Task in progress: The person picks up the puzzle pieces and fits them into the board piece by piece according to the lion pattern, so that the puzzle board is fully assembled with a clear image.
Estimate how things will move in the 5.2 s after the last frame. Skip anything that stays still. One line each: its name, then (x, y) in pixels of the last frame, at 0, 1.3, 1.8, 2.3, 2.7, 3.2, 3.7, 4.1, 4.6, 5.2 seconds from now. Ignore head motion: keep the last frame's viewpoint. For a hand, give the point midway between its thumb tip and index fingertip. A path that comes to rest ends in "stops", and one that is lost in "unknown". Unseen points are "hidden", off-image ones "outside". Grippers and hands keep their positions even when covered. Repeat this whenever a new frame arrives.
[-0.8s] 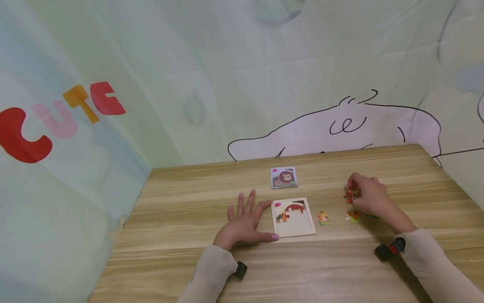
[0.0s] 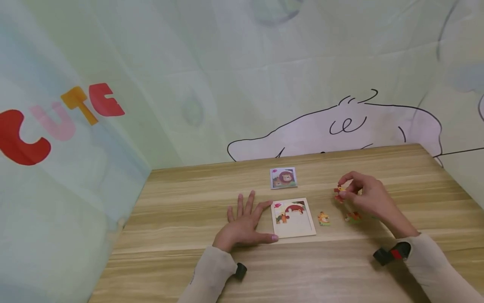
red lion mane puzzle piece: (341, 194) (307, 211) (299, 215) (294, 216) stops
right hand: (329, 189) (295, 206) (289, 210) (284, 211) (280, 212) (279, 211) (280, 211) (280, 210) (295, 197) (332, 190)

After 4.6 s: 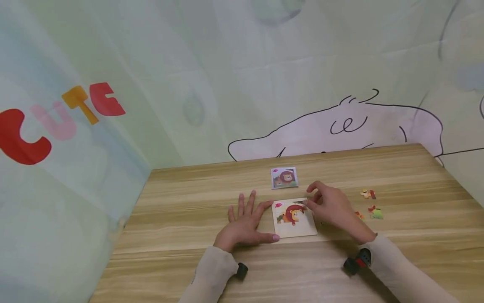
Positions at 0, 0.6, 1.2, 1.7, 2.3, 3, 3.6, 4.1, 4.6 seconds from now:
lion face puzzle piece: (368, 194) (368, 194) (368, 194) (368, 193) (365, 192) (347, 195) (329, 198) (320, 203) (311, 213)
right hand: (296, 197) (333, 189) (361, 191) (363, 194) (358, 191) (340, 195) (322, 197) (312, 201) (306, 209)

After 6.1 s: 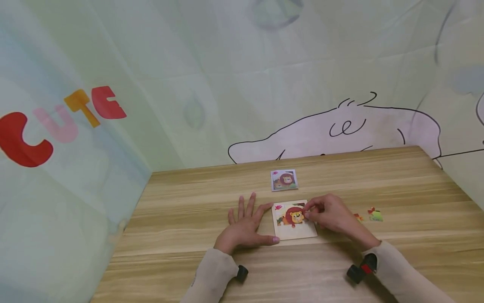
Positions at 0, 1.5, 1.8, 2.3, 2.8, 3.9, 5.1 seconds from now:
orange lion cub puzzle piece: (324, 221) (324, 221) (324, 221) (324, 221) (324, 220) (321, 218) (299, 216)
right hand: (294, 213) (294, 213) (300, 206) (311, 211) (310, 214) (308, 212) (288, 209)

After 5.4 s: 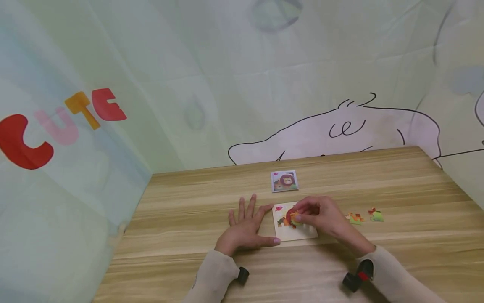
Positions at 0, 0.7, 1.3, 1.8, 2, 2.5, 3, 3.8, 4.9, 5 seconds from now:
orange lion cub puzzle piece: (294, 218) (285, 228) stops
right hand: (284, 212) (274, 224) (272, 224) (273, 224) (273, 223) (273, 220) (287, 213) (308, 211) (335, 211) (336, 212)

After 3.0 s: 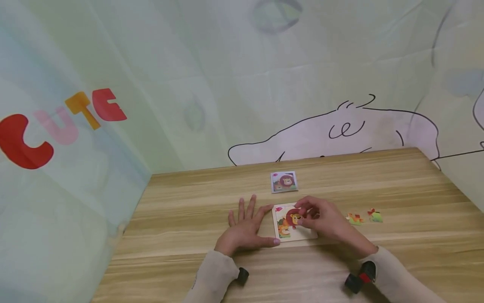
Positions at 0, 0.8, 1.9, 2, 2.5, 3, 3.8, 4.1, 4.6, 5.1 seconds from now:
orange and green puzzle piece: (355, 219) (355, 219) (355, 219) (355, 219) (354, 218) (353, 218) (340, 214) (337, 212) (332, 213) (328, 214)
right hand: (286, 213) (308, 211) (335, 212) (336, 212) (340, 215) (340, 214) (332, 212) (328, 211) (323, 210) (319, 210)

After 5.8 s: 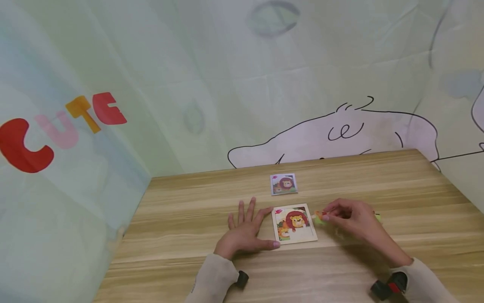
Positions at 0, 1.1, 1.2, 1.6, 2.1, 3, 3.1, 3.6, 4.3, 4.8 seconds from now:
orange and green puzzle piece: (321, 218) (305, 227) (302, 227) (300, 230) (297, 232) stops
right hand: (314, 214) (296, 221) (295, 222) (291, 224) (290, 226) (287, 229) (287, 229) (287, 228) (288, 222) (306, 212)

